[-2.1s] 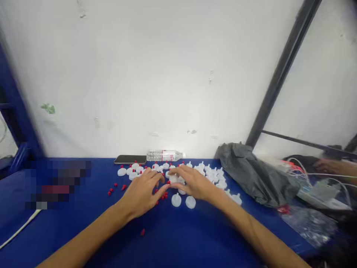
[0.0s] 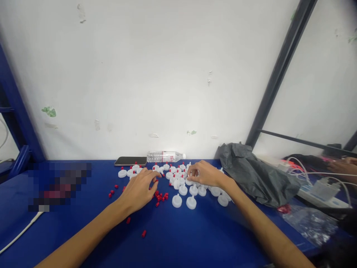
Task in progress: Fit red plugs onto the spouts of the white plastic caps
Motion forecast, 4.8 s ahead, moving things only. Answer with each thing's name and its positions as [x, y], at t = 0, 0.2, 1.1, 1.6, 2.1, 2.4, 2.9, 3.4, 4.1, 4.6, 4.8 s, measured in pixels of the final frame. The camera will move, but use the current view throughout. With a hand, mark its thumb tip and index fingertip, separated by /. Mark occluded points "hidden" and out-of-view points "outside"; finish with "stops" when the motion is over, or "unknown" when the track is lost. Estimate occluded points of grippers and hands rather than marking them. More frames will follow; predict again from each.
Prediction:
white plastic spout cap: hidden hidden hidden hidden hidden hidden hidden [183, 173] [165, 187] [164, 185] [156, 190]
left hand: [157, 180]/[161, 179] [158, 181]/[160, 184] [163, 180]/[162, 184] [165, 178]/[166, 184] [150, 172]/[145, 181] [153, 180]/[155, 184] [156, 178]/[154, 187] [158, 179]/[160, 181] [169, 190]/[170, 185] [171, 185]/[165, 192] [159, 175]/[153, 195]
right hand: [188, 180]/[189, 179] [187, 177]/[188, 178] [175, 181]/[168, 172] [170, 187]/[163, 176] [193, 160]/[189, 159] [185, 170]/[183, 172] [183, 176]/[182, 177] [178, 176]/[176, 171] [169, 185]/[169, 183] [170, 182]/[170, 188] [191, 157]/[187, 165]

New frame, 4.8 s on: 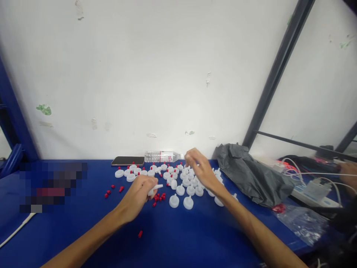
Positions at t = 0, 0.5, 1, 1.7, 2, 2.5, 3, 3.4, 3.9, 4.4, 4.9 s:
white plastic spout cap: [153, 190] [154, 180] [163, 188] hidden hidden hidden hidden hidden hidden hidden hidden
white plastic spout cap: hidden hidden hidden hidden hidden [173, 184] [171, 173] [165, 175] [161, 178] [162, 187] [149, 173]
left hand: [156, 175]/[150, 195] [160, 179]/[157, 182] [170, 195]/[168, 185] [161, 181]/[163, 168] [161, 180]/[163, 169] [161, 180]/[164, 168] [163, 181]/[164, 177] [167, 182]/[167, 180] [165, 182]/[162, 175] [168, 190]/[164, 190] [156, 173]/[148, 185]
right hand: [188, 157]/[184, 166] [169, 184]/[167, 178] [167, 185]/[170, 187] [181, 175]/[184, 178] [182, 176]/[184, 177] [169, 191]/[171, 185] [170, 177]/[172, 170] [168, 180]/[169, 174] [168, 181]/[168, 183] [167, 181]/[169, 191] [171, 179]/[168, 176]

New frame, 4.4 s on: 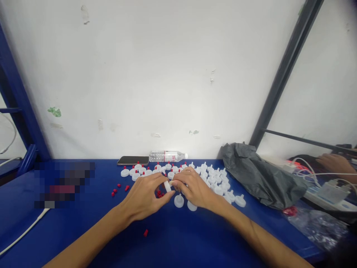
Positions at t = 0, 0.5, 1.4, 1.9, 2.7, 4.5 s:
white plastic spout cap: [167, 186] [154, 172] hidden hidden hidden hidden
left hand: [173, 190]/[169, 189] [161, 172]/[153, 184] [151, 171]/[154, 170] [144, 176]/[143, 172] [146, 176]/[147, 171] [143, 169]/[135, 174]
right hand: [171, 180]/[174, 190] [175, 178]/[172, 175] [178, 183]/[181, 184] [180, 178]/[181, 182] [178, 178]/[173, 179] [173, 166]/[174, 171]

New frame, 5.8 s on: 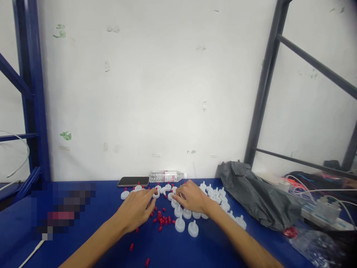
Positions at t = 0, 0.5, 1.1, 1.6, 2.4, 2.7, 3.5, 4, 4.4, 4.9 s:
white plastic spout cap: hidden [177, 189] [159, 201] [154, 204] [160, 203] hidden hidden hidden hidden hidden
white plastic spout cap: hidden hidden hidden hidden hidden hidden hidden hidden [169, 189] [158, 206]
left hand: [154, 198]/[158, 196] [155, 198]/[158, 195] [156, 205]/[163, 195] [159, 196]/[146, 213] [164, 209]/[160, 202] [156, 198]/[158, 192] [155, 198]/[160, 192] [155, 199]/[160, 192] [162, 203]/[162, 189] [162, 208]/[155, 211]
right hand: [173, 196]/[182, 202] [177, 185]/[178, 187] [164, 204]/[167, 203] [178, 185]/[173, 190] [166, 200]/[168, 204] [182, 181]/[184, 186] [181, 189]/[182, 192] [179, 188]/[178, 189] [173, 188]/[171, 187] [167, 202]/[164, 203]

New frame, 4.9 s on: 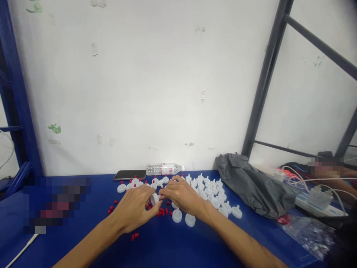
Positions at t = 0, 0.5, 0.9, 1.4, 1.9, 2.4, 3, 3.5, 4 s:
white plastic spout cap: [155, 199] [131, 182] [153, 192] [157, 200] hidden hidden hidden hidden hidden
white plastic spout cap: hidden hidden hidden hidden hidden hidden [182, 174] [155, 191] [152, 192]
small red plug: hidden [183, 167] [165, 188] hidden hidden hidden hidden hidden hidden
left hand: [159, 200]/[151, 204] [134, 173]/[128, 192] [157, 194]/[151, 197] [162, 203]/[155, 200] [159, 192]/[157, 186] [158, 193]/[157, 190] [155, 193]/[156, 189] [157, 197]/[159, 190] [155, 188]/[146, 203]
right hand: [163, 194]/[161, 195] [184, 168]/[180, 168] [165, 195]/[163, 191] [165, 192]/[170, 200] [181, 171]/[184, 176] [181, 178]/[184, 182] [182, 173]/[178, 172] [161, 190]/[159, 189] [173, 180]/[167, 184]

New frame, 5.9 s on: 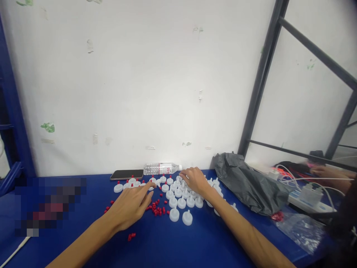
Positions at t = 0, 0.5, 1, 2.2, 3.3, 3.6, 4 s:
white plastic spout cap: hidden [169, 181] [164, 181] [143, 189] hidden hidden hidden
left hand: [152, 192]/[156, 188] [152, 193]/[156, 188] [157, 196]/[156, 185] [150, 183]/[139, 199] [147, 187]/[149, 184] [144, 186]/[147, 183] [144, 186]/[148, 183]
right hand: [180, 174]/[181, 175] [171, 180]/[167, 181] [166, 180]/[164, 176] [176, 174]/[173, 172] [172, 172]/[172, 174] [173, 176]/[175, 174] [163, 176]/[165, 175]

